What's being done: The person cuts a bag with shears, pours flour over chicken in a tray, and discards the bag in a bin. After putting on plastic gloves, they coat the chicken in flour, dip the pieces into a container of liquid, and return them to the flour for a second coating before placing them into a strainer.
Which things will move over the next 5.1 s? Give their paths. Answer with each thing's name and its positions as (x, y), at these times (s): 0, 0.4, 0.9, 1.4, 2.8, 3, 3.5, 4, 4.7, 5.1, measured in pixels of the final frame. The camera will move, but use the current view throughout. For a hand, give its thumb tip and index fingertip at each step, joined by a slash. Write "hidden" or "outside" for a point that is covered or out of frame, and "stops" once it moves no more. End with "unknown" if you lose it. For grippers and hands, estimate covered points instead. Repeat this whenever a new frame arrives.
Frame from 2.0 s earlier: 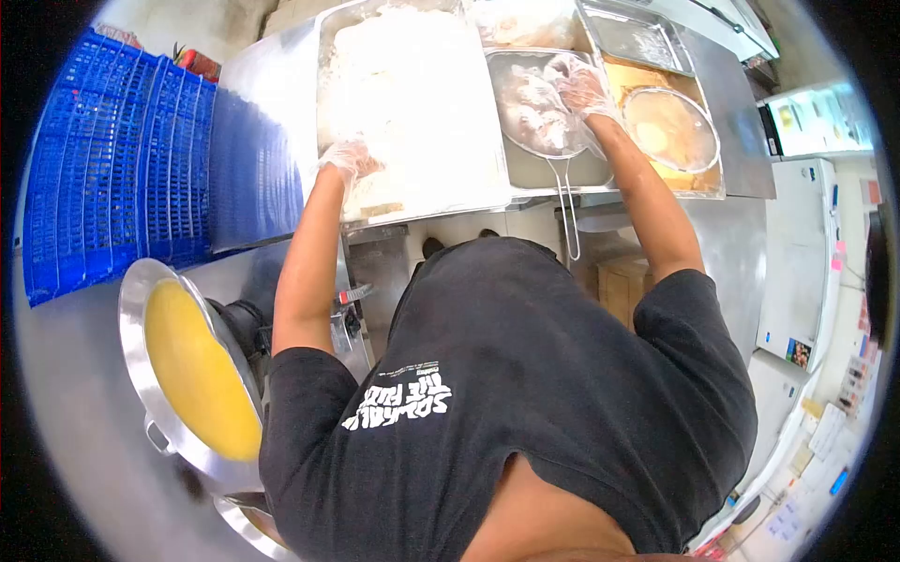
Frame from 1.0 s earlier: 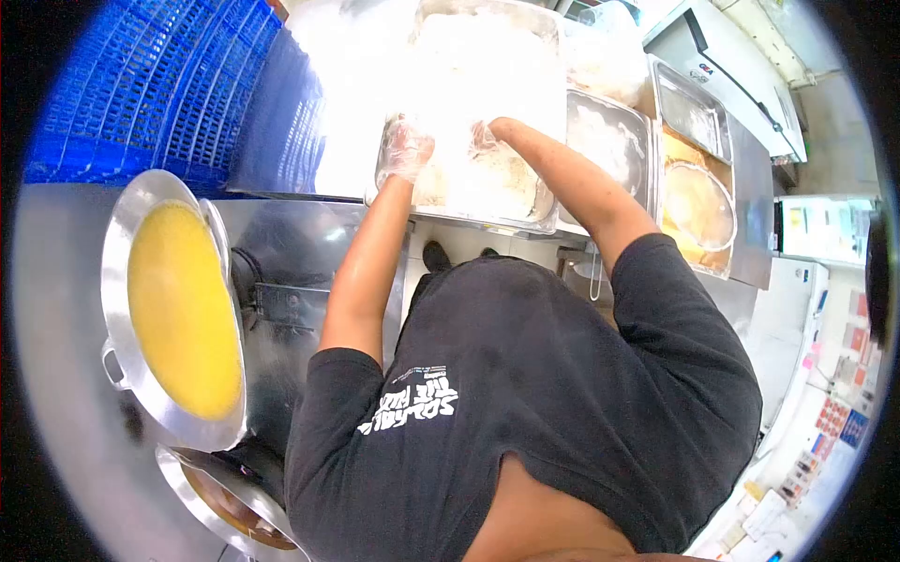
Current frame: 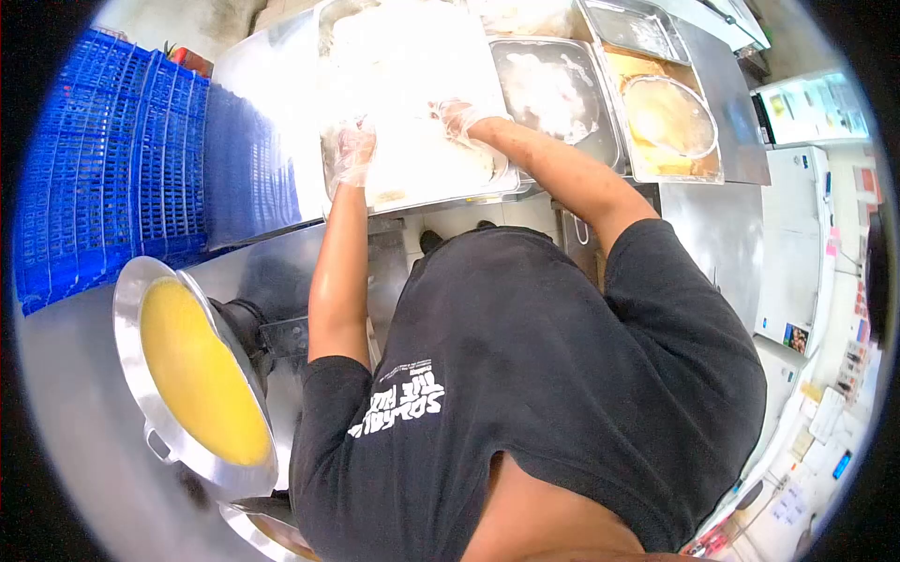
left hand: (368, 117)/(365, 119) (374, 78)/(375, 70) (380, 80)/(384, 72) (369, 119)/(365, 104) (372, 108)/(365, 116) (382, 107)/(377, 109) (389, 112)/(385, 113) (393, 112)/(388, 115) (390, 115)/(389, 108) (462, 115)/(466, 121)
right hand: (426, 126)/(424, 110) (398, 105)/(399, 101) (423, 110)/(421, 99) (583, 65)/(586, 60) (496, 97)/(489, 85) (575, 107)/(582, 99) (567, 106)/(584, 101) (556, 93)/(559, 84) (567, 74)/(565, 74) (549, 103)/(552, 103)

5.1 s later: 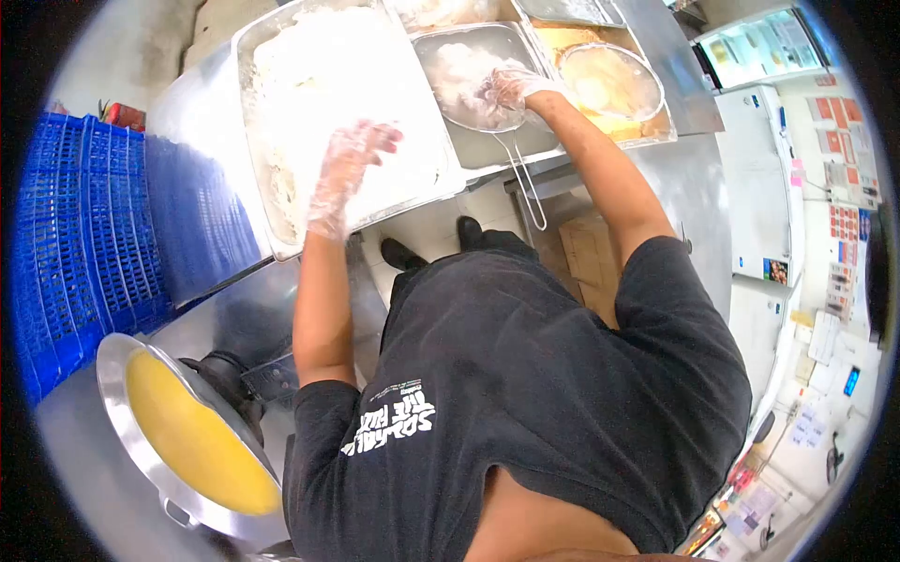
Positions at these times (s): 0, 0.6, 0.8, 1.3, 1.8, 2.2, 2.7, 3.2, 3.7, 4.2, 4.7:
long-handled wire mesh strainer: (478, 89) (486, 88) (482, 81) (486, 82) (485, 70) (494, 54) (501, 43) (505, 64) (508, 53) (510, 19) (509, 66)
pile of floured raw chicken pieces: (472, 83) (552, 87) (589, 88) (601, 85) (607, 76) (652, 76) (682, 82) (684, 106) (696, 110) (747, 121) (705, 123)
left hand: (389, 127)/(395, 131) (555, 167)/(556, 171) (551, 146)/(554, 147) (567, 159)/(554, 170) (570, 161)/(556, 171) (588, 151)/(570, 162) (604, 157)/(582, 160) (605, 161)/(583, 164) (611, 162)/(588, 167) (646, 166)/(621, 162) (618, 164)/(599, 167)
right hand: (482, 92)/(485, 91) (526, 99)/(523, 96) (536, 84)/(524, 75) (616, 119)/(610, 110) (615, 112)/(609, 106) stops

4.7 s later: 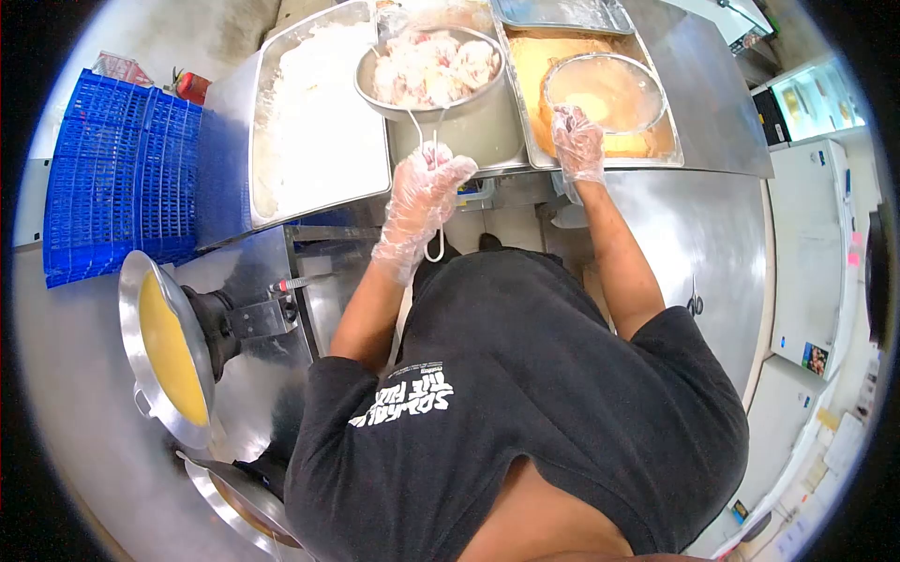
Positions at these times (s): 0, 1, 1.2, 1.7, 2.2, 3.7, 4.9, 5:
long-handled wire mesh strainer: (429, 73) (366, 73) (366, 78) (369, 86) (389, 33) (424, 73) (228, 116) (252, 105)
pile of floured raw chicken pieces: (433, 70) (429, 28) (423, 24) (421, 25) (416, 24) (444, 71) (323, 153) (323, 153)
left hand: (471, 161)/(453, 166) (438, 187)/(424, 182) (449, 194)/(438, 192) (427, 201)/(434, 211) (450, 167)/(434, 163) (448, 154)/(437, 156) (252, 204)/(262, 218) (273, 202)/(285, 208)
right hand: (561, 118)/(562, 115) (545, 116)/(549, 105) (545, 118)/(551, 107) (535, 113)/(535, 96) (555, 118)/(554, 114) stops

